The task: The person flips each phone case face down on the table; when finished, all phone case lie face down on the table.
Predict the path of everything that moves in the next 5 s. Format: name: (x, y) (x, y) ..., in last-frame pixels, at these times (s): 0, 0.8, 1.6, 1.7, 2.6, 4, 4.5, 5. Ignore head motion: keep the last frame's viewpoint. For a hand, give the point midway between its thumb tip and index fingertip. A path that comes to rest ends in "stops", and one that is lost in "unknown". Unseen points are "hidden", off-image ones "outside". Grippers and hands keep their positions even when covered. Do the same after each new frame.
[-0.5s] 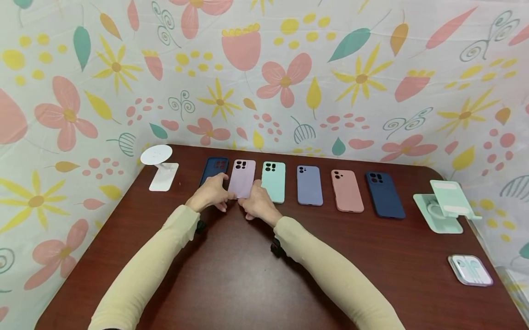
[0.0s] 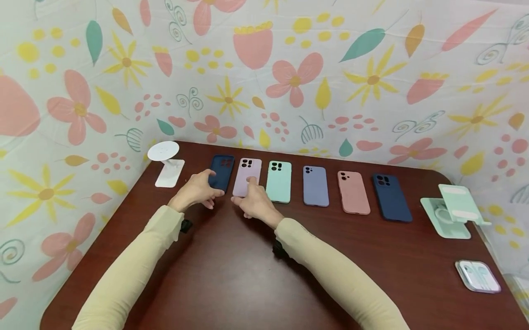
dark blue phone case: (220, 173) (218, 174) (217, 174) (217, 174) (215, 172) (209, 169) stops
left hand: (228, 183) (212, 183) (216, 183) (216, 184) (221, 179) (210, 168) (207, 175) (207, 181)
right hand: (248, 188) (230, 186) (231, 183) (232, 183) (225, 179) (219, 185) stops

